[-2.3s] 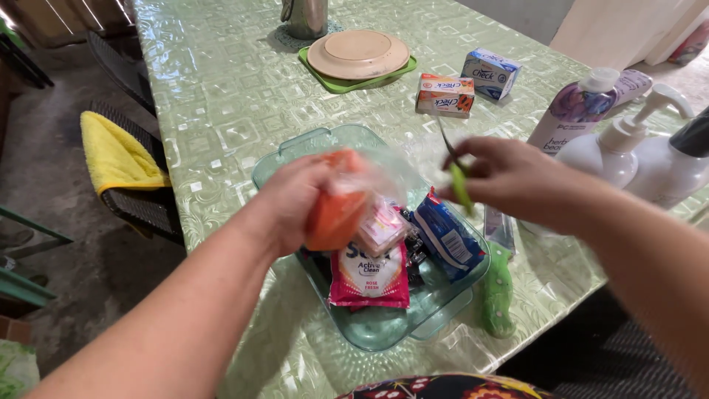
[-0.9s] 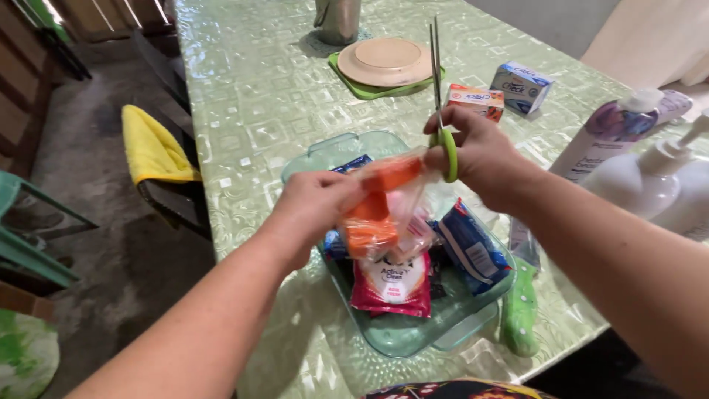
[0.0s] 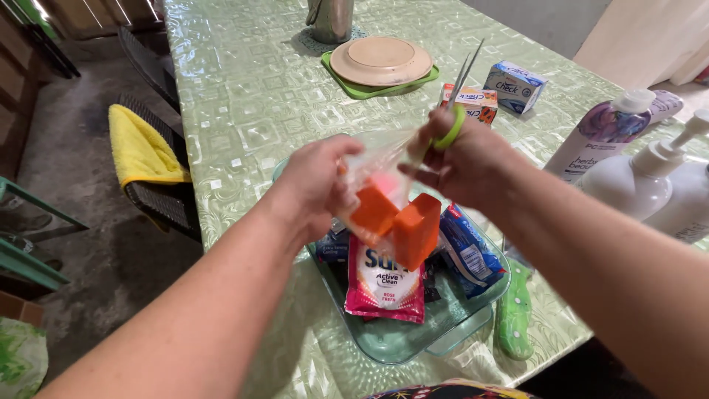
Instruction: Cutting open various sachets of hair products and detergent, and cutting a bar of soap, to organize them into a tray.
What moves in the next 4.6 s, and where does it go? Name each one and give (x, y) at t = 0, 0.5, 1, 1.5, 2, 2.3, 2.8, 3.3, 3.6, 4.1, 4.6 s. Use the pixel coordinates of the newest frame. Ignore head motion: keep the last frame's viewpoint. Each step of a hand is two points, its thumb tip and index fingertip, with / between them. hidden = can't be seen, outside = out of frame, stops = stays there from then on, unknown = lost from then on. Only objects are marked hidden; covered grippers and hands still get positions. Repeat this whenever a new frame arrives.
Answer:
green-handled scissors: (455, 107) (433, 81) (455, 79) (495, 42) (468, 150) (453, 171) (467, 139) (465, 127) (436, 163) (462, 159) (453, 214)
orange-stained clear plastic wrapper: (382, 172) (373, 156) (373, 146) (437, 131) (438, 163) (431, 162) (429, 150) (437, 163) (415, 166) (432, 158) (412, 182)
orange soap bar: (372, 213) (370, 198) (380, 200) (400, 206) (400, 204) (398, 202) (382, 198) (365, 216) (352, 209) (338, 215) (336, 225)
orange soap bar: (415, 231) (439, 256) (436, 292) stops
left hand: (354, 143)/(351, 155) (344, 141)/(344, 144) (345, 129)/(369, 136) (394, 205)/(354, 144) (389, 227)/(361, 167) (402, 234)/(380, 168) (396, 216)/(355, 181) (375, 222)/(357, 214) (326, 189)/(364, 207) (302, 200)/(356, 207) (304, 210)/(358, 221)
right hand: (421, 120)/(430, 128) (409, 118)/(414, 91) (429, 112)/(442, 86) (471, 56)/(494, 26) (472, 165)/(499, 151) (462, 182)/(472, 162) (467, 159)/(495, 141) (474, 157)/(481, 124) (418, 171)/(435, 162) (459, 176)/(470, 174) (426, 203)/(425, 206)

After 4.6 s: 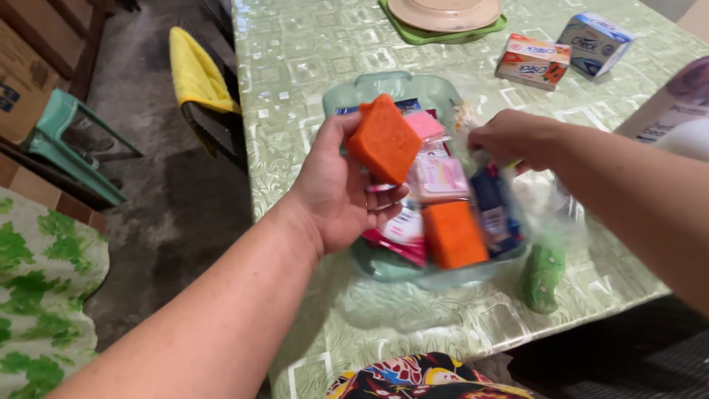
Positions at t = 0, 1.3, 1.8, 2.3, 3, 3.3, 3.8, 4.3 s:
green-handled scissors: (501, 162) (564, 144) (505, 176) (495, 164) (496, 173) (511, 171) stops
orange-stained clear plastic wrapper: (465, 116) (539, 100) (480, 154) stops
orange soap bar: (384, 140) (424, 225) (427, 200) (419, 215) (442, 205) (435, 199) (430, 208) (438, 216)
translucent green tray with sachets: (424, 181) (361, 115) stops
green-handled kitchen knife: (549, 238) (549, 238) (549, 238) (549, 238) (549, 238) (549, 238) (563, 218) (594, 224)
crumpled clear plastic sheet: (533, 153) (533, 153) (435, 230) (418, 246) (472, 247) (486, 241) stops
left hand: (356, 116)/(406, 141) (439, 255)/(402, 198) (440, 231)/(409, 170) (383, 212)/(393, 179) (455, 229)/(420, 196) (451, 223)/(414, 198) (440, 233)/(412, 195) (438, 245)/(420, 199)
right hand: (474, 148)/(471, 153) (546, 146)/(556, 148) (517, 205)/(510, 183) (499, 195)/(489, 182) (503, 182)/(502, 158) (490, 219)/(502, 191) (535, 236)/(557, 200) (588, 254)/(625, 205)

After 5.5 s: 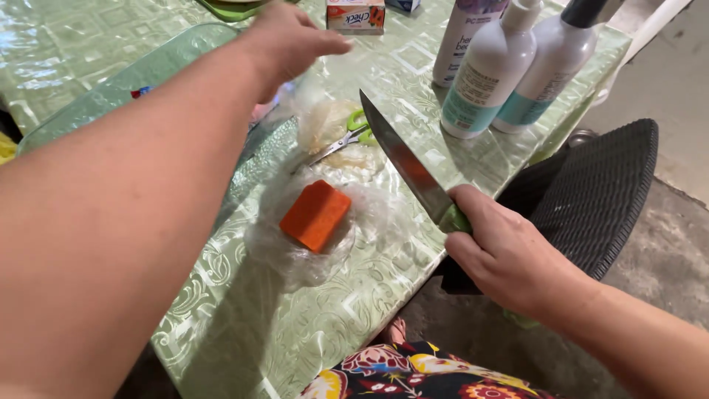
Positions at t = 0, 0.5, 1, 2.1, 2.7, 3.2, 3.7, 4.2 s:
green-handled kitchen knife: (438, 205) (387, 227) (386, 216) (386, 232) (382, 233) (386, 229) (378, 241) (378, 237)
left hand: (346, 49)/(326, 44) (371, 105)/(373, 115) (351, 117)/(346, 123) (343, 138)/(350, 138) (345, 137)/(352, 131) (332, 109)/(335, 104) (328, 123)/(330, 124) (319, 140)/(329, 139)
right hand: (453, 236)/(448, 201) (385, 251)/(404, 232) (391, 243)/(403, 222) (394, 258)/(408, 239) (396, 261)/(403, 240) (389, 252)/(402, 232) (387, 265)/(402, 242) (387, 259)/(400, 237)

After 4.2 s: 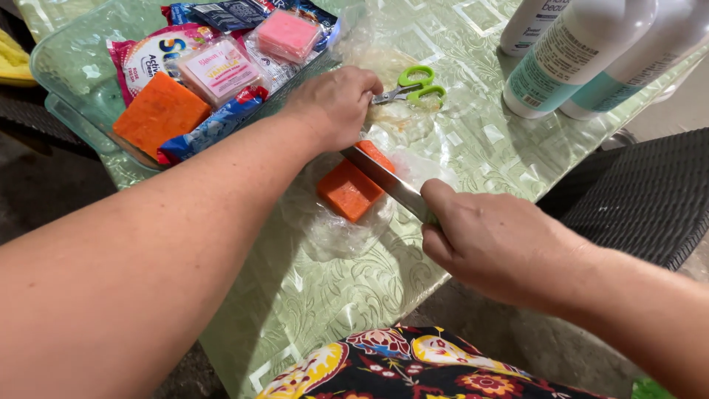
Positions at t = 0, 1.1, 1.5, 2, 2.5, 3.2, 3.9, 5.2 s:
green-handled kitchen knife: (419, 206) (403, 213) (401, 210) (405, 213) (401, 217) (393, 215) (385, 221) (380, 221)
left hand: (366, 91)/(376, 92) (358, 106)/(382, 95) (373, 90)/(384, 84) (373, 78)/(381, 72) (362, 93)/(372, 85) (357, 98)/(380, 91) (351, 73)/(356, 45) (340, 95)/(363, 74)
right hand: (423, 232)/(440, 210) (412, 243)/(421, 216) (409, 238)/(422, 221) (410, 242)/(428, 220) (410, 248)/(427, 226) (399, 248)/(417, 225) (397, 249)/(408, 230) (392, 251)/(414, 233)

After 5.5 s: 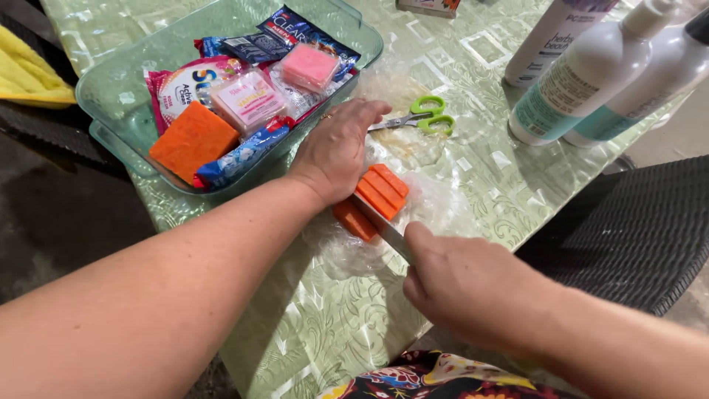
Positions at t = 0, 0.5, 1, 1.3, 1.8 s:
green-handled kitchen knife: (401, 244) (390, 244) (408, 228) (429, 183) (425, 174)
crumpled clear plastic sheet: (379, 227) (379, 227) (379, 227) (379, 227) (370, 242)
left hand: (361, 129)/(385, 110) (359, 123)/(360, 98) (340, 218)/(329, 182) (352, 229)/(406, 171) (377, 224)/(363, 135)
right hand: (409, 276)/(424, 253) (403, 271)/(414, 254) (413, 257)/(418, 243) (409, 210)/(416, 188) (394, 181)/(410, 172)

